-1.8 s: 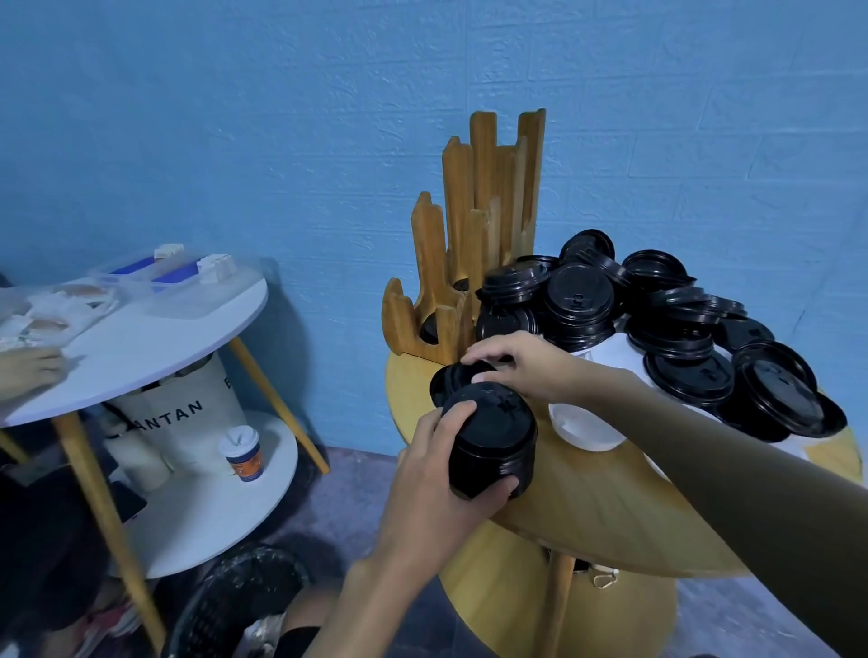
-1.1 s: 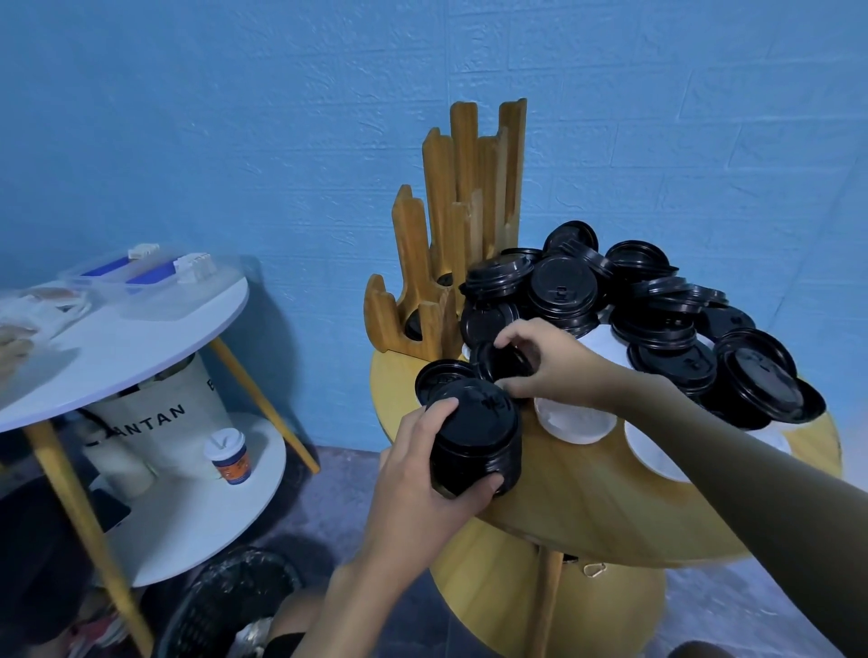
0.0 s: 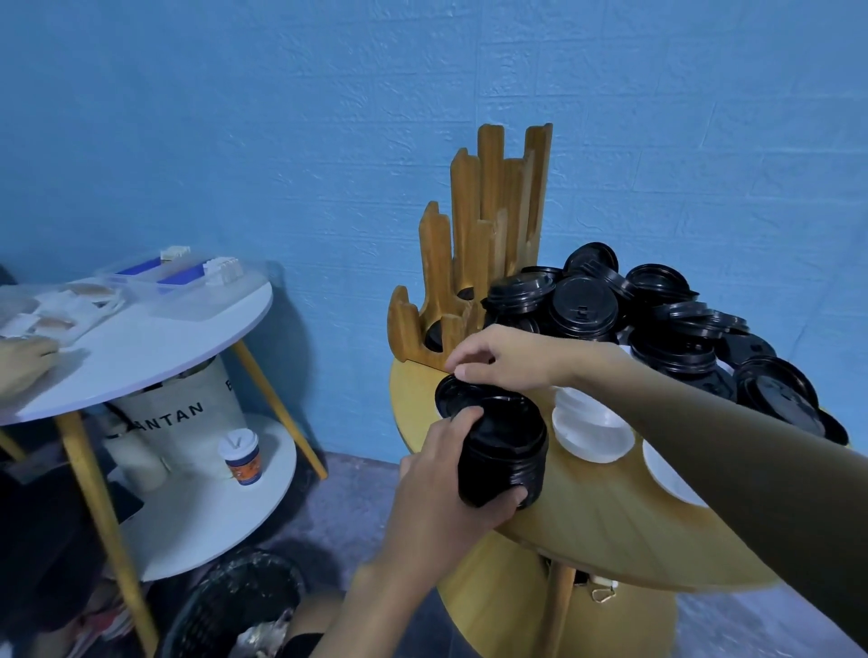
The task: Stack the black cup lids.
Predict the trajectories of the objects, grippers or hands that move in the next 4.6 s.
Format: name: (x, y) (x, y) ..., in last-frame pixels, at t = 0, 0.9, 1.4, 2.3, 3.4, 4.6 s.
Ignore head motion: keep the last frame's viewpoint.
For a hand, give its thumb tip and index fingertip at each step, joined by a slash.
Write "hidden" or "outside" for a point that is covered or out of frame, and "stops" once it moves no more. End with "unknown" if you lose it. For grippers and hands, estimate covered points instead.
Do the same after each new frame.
stack of black cup lids: (500, 452) (498, 447) (498, 455) (448, 446) (492, 425) (500, 439)
black cup lid: (468, 393) (476, 358) (499, 404) (449, 406) (491, 393) hidden
black cup lid: (518, 288) (518, 288) (518, 288) (518, 288) (520, 282) (508, 391)
left hand: (526, 492)/(485, 405) (521, 491)/(482, 407) (525, 489)/(467, 406) (471, 500)/(421, 400) (507, 428)/(469, 376) (522, 438)/(458, 363)
right hand: (454, 367)/(445, 373) (486, 333)/(482, 331) (525, 431)/(512, 403) (448, 456)/(443, 413) (499, 287)/(529, 253) (500, 417)/(511, 384)

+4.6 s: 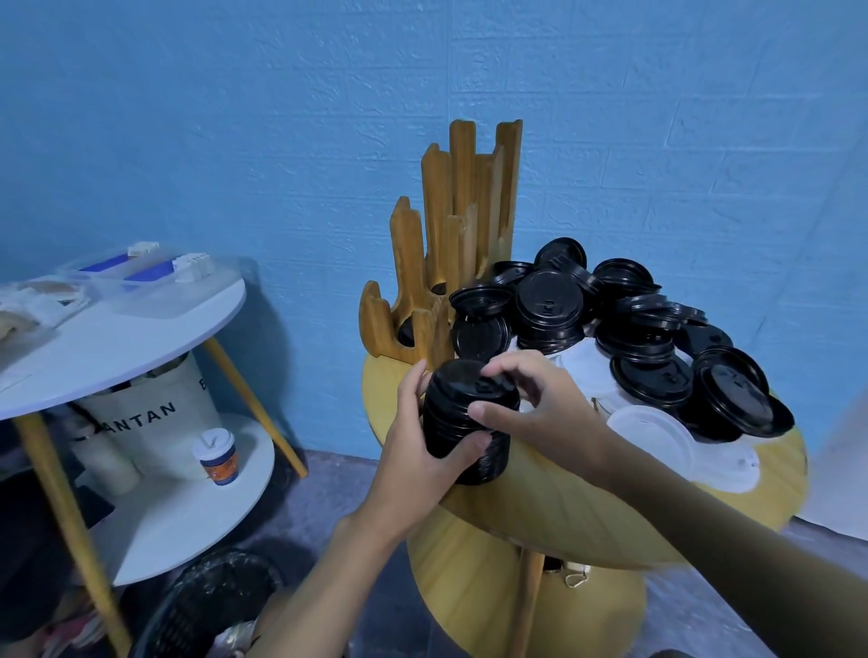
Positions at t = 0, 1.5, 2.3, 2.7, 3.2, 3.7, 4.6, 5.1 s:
stack of black cup lids: (468, 431) (472, 428) (470, 424) (469, 431) (474, 431) (477, 428) (517, 438) (518, 439)
black cup lid: (481, 298) (481, 298) (482, 279) (502, 353) (486, 374) (476, 388) (518, 403) (519, 403)
left hand: (488, 429)/(428, 358) (490, 428)/(459, 378) (488, 428)/(462, 376) (491, 428)/(454, 374) (490, 427)/(438, 360) (493, 434)/(468, 379) (547, 456)/(511, 396) (546, 459)/(510, 396)
right hand: (466, 410)/(478, 377) (490, 329)/(495, 307) (497, 279)/(497, 278) (523, 321)/(511, 314) (477, 390)/(499, 366) (487, 385)/(482, 355) (616, 304)/(652, 302) (624, 291)/(663, 284)

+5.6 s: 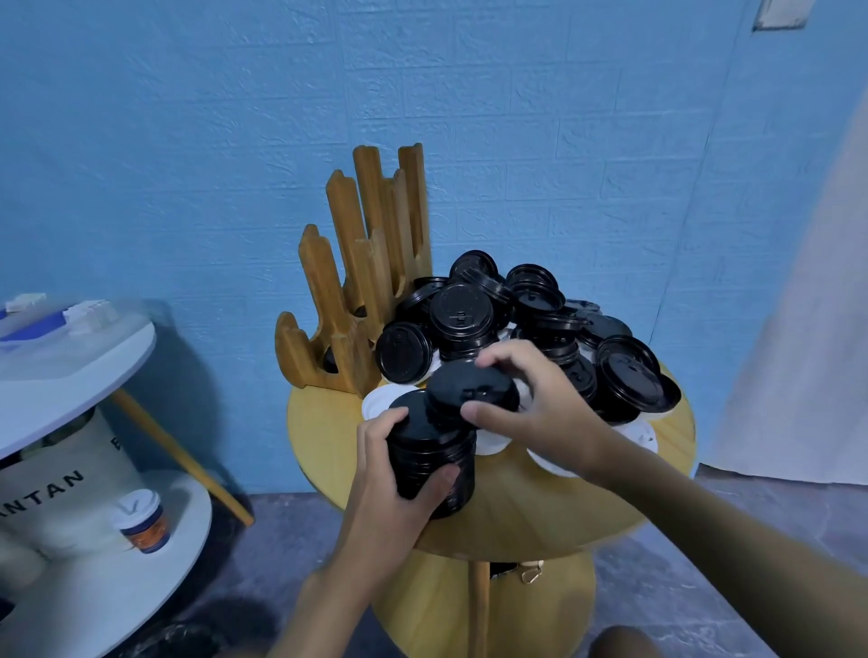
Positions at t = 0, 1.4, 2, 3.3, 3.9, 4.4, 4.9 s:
black cup lid: (472, 388) (434, 414) (424, 419) hidden hidden hidden hidden
black cup lid: (552, 322) (532, 314) (472, 379) (436, 414) (437, 410) hidden hidden
black cup lid: (536, 346) (536, 346) (536, 346) (536, 346) (538, 338) (437, 403) (438, 406)
left hand: (457, 467)/(410, 408) (461, 466)/(417, 410) (463, 467)/(418, 408) (460, 457)/(423, 407) (460, 457)/(422, 405) (463, 455)/(396, 385) (462, 457)/(410, 391)
right hand: (463, 410)/(473, 370) (542, 314)/(538, 318) (482, 369)/(477, 338) (494, 359)/(493, 331) (519, 352)/(539, 325) (439, 444)/(422, 406) (481, 391)/(480, 358)

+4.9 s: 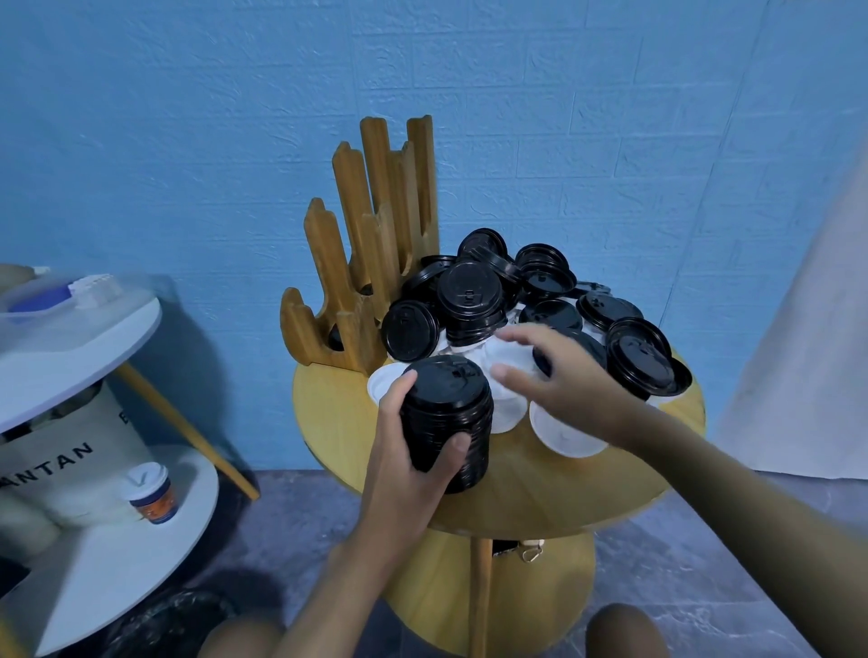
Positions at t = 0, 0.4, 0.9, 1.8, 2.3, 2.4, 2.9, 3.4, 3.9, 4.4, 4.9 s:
black cup lid: (574, 351) (562, 354) (484, 347) (452, 382) (468, 383) (466, 382) hidden hidden hidden hidden hidden
black cup lid: (642, 361) (642, 361) (642, 361) (635, 357) (633, 354) (633, 346) (476, 370) (456, 376) stops
black cup lid: hidden hidden hidden (614, 380) (614, 380) (614, 380) (614, 380) (614, 380) (608, 376) (592, 365) (502, 323)
left hand: (470, 433)/(418, 366) (470, 435)/(419, 369) (473, 435)/(413, 360) (475, 439)/(421, 368) stops
right hand: (489, 368)/(489, 335) (549, 361)/(559, 329) (479, 360)/(468, 331) (602, 361)/(617, 350) (605, 358)/(626, 347) (603, 352)/(623, 338) (465, 396)/(461, 366) (456, 394)/(449, 366) (576, 386)/(568, 394) (580, 365)/(579, 358) (534, 318)/(528, 296)

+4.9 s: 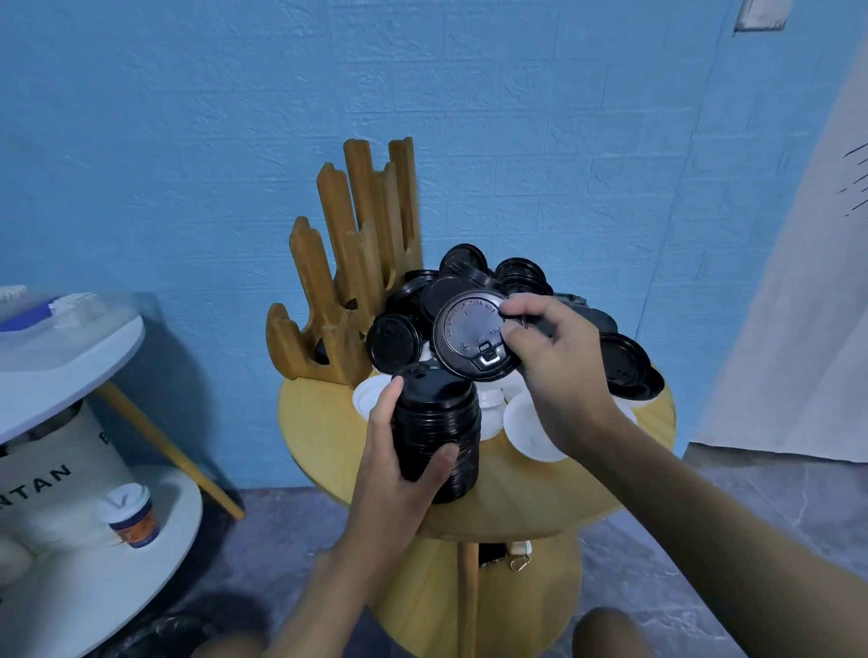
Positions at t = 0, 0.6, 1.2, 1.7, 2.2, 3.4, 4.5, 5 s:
stack of black cup lids: (437, 431) (433, 433) (435, 431) (441, 429) (441, 430) (438, 431) (454, 424) (451, 426)
black cup lid: (477, 334) (429, 379) (433, 382) (440, 379) (440, 381) hidden hidden hidden
black cup lid: (620, 361) (620, 361) (612, 358) (613, 361) (606, 374) (439, 373) (465, 371) (457, 373)
black cup lid: (643, 385) (643, 385) (643, 385) (643, 385) (643, 385) (643, 385) (623, 378) (550, 331)
left hand: (459, 445)/(405, 373) (457, 448)/(380, 372) (459, 450)/(405, 375) (461, 449)/(407, 375) (463, 450)/(407, 375) (466, 448)/(404, 357) (467, 424)/(438, 376) (467, 425)/(435, 372)
right hand: (508, 328)/(501, 309) (425, 405)/(417, 367) (574, 378)/(575, 373) (589, 375)/(590, 381) (591, 374)/(587, 370) (438, 409)/(424, 366) (643, 384)/(632, 398) (590, 305)/(573, 302)

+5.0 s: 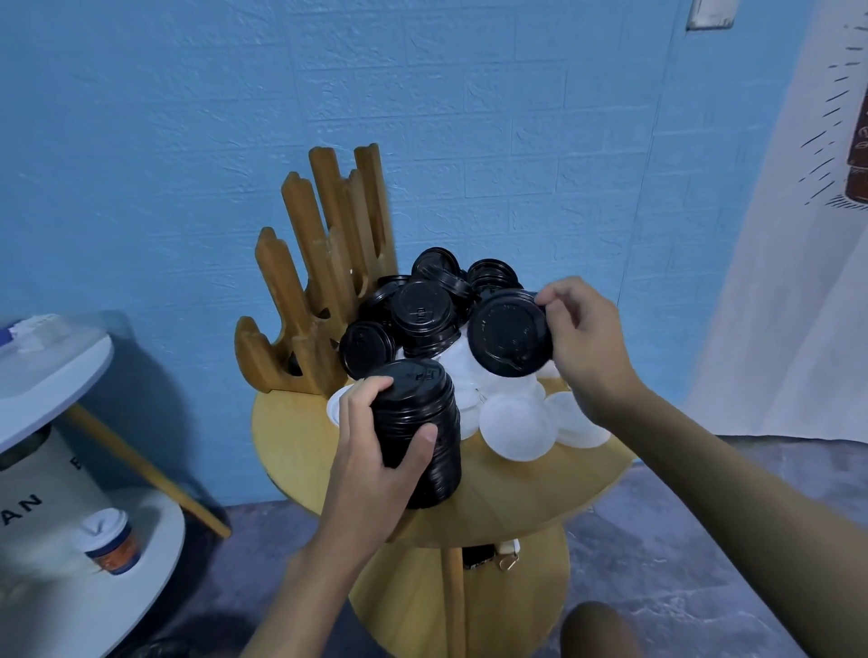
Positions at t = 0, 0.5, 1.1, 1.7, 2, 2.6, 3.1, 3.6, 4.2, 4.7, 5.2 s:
stack of black cup lids: (415, 433) (408, 433) (407, 431) (282, 397) (265, 397) (274, 389) stops
black cup lid: (511, 332) (401, 377) (398, 378) (270, 345) (252, 349) (264, 341) stops
black cup lid: (422, 305) (422, 305) (422, 305) (422, 305) (422, 305) (412, 304) (416, 305) (402, 396) (378, 475) (376, 473) (375, 482)
black cup lid: (366, 349) (366, 349) (366, 349) (366, 349) (366, 349) (366, 349) (366, 349) (366, 349) (361, 385) (360, 384) (369, 466)
left hand: (433, 431)/(398, 379) (434, 427)/(363, 366) (456, 498)/(384, 407) (316, 468)/(256, 385) (297, 457)/(247, 389) (349, 454)/(334, 422) (404, 453)/(399, 433) (408, 469)/(355, 392) (394, 492)/(376, 454) (395, 491)/(373, 451) (403, 501)/(343, 419)
right hand: (552, 304)/(534, 302) (417, 357)/(412, 354) (412, 444)/(407, 373) (271, 407)/(284, 335) (248, 405)/(262, 339) (394, 328)/(414, 283) (406, 324)/(421, 287) (393, 418)/(398, 381) (364, 407)/(369, 364) (365, 404)/(363, 364) (377, 476)/(375, 445)

